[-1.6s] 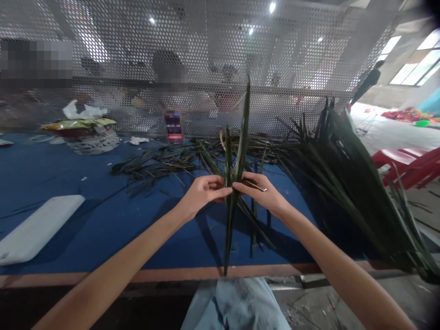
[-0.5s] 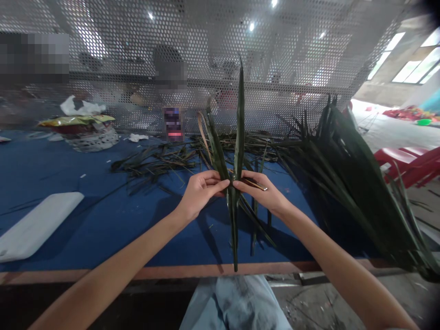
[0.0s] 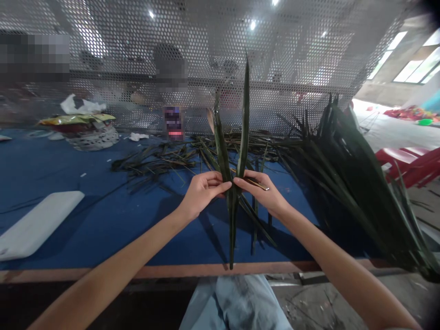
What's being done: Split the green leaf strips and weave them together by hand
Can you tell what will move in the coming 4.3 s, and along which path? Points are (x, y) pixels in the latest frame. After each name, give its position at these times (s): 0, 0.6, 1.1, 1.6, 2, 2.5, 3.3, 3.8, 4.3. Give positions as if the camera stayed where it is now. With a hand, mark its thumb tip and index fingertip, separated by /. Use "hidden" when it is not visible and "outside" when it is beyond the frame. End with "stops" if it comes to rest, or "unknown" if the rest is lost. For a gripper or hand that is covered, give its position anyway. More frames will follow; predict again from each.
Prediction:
small metal snips: (256, 184) (254, 179) (252, 176) (251, 187) (253, 183) (250, 188) (265, 169) (271, 188) (257, 220)
split green leaf strips: (232, 182) (231, 183) (229, 182) (226, 182) (228, 182) (223, 182) (219, 175) (238, 180) (238, 182)
left hand: (234, 185)/(230, 183) (232, 181)/(231, 178) (230, 177)/(231, 173) (225, 174)/(224, 176) (230, 180)/(230, 177) (223, 174)/(222, 173) (213, 166)/(212, 169) (243, 188)/(240, 183) (255, 208)/(249, 210)
right hand: (235, 179)/(233, 183) (239, 177)/(233, 177) (241, 173)/(238, 178) (231, 192)/(232, 188) (234, 184)/(235, 182) (231, 192)/(228, 185) (253, 167)/(249, 163) (252, 194)/(247, 180) (252, 222)/(240, 204)

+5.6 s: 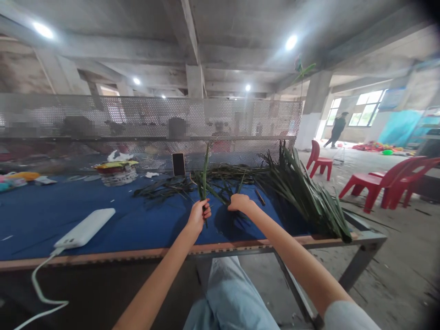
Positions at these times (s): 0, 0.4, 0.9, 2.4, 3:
split green leaf strips: (203, 190) (203, 192) (229, 179) (215, 179) (207, 139)
bunch of narrow green leaf strips: (231, 199) (246, 193) (234, 183) (222, 178) (213, 138)
left hand: (209, 200)/(208, 200) (210, 201)/(209, 201) (235, 189)/(234, 192) (185, 193)/(193, 187) (185, 144)/(186, 143)
right hand: (225, 199)/(226, 194) (244, 194)/(245, 202) (229, 187)/(228, 189) (248, 164)/(244, 167) (273, 124)/(273, 124)

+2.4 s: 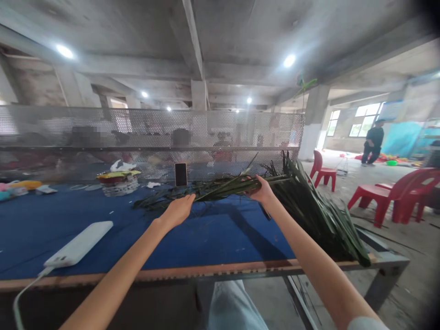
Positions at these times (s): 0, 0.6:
split green leaf strips: (220, 189) (213, 148)
bunch of narrow green leaf strips: (227, 188) (219, 148)
left hand: (189, 203)/(197, 197) (191, 153)/(191, 152)
right hand: (254, 174)/(250, 176) (279, 134)/(279, 134)

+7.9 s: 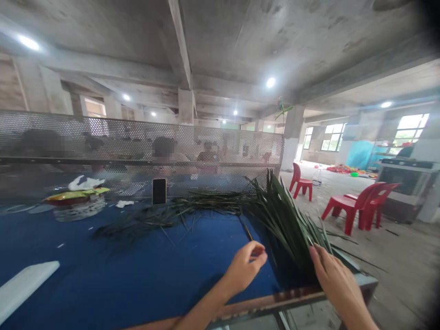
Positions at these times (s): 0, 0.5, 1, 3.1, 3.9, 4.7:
fan-shaped green palm frond: (285, 225) (286, 225) (283, 227) (283, 197) (241, 230) (241, 220)
left hand: (265, 250)/(266, 250) (286, 235)/(285, 241) (278, 241)/(275, 240) unknown
right hand: (312, 253)/(311, 248) (299, 275)/(297, 259) (284, 245)/(276, 239) (281, 228)/(282, 228) (265, 248)/(280, 235) (241, 226)/(247, 216)

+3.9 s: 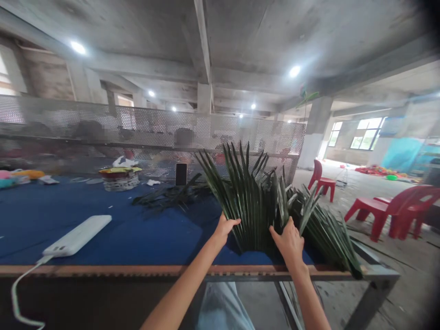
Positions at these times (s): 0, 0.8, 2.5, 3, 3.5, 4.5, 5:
fan-shaped green palm frond: (253, 206) (254, 197) (252, 205) (251, 205) (254, 204) (253, 206) (263, 191)
left hand: (242, 220)/(235, 210) (246, 215)/(244, 204) (240, 210)/(239, 209) (238, 213)/(236, 204) (249, 203)/(246, 203) (244, 200)/(243, 201) (256, 181)/(256, 182)
right hand: (274, 225)/(291, 216) (254, 203)/(259, 196) (256, 202)/(258, 202) (256, 205)/(260, 200) (254, 203)/(254, 200) (280, 218)/(281, 222) (289, 196)/(283, 191)

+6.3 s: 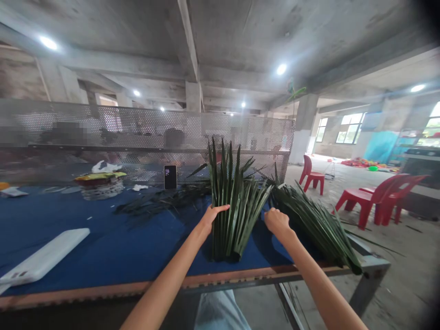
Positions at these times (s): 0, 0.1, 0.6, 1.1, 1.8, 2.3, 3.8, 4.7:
small metal snips: hidden hidden (235, 186) (251, 198) (241, 202) (241, 203) (241, 206) (241, 212)
right hand: (270, 213)/(271, 216) (282, 213)/(282, 217) (241, 190)/(238, 189) (247, 194)/(246, 193) (239, 202)/(235, 201) (237, 203)/(235, 202) (238, 205)/(235, 206) (237, 210)/(235, 212)

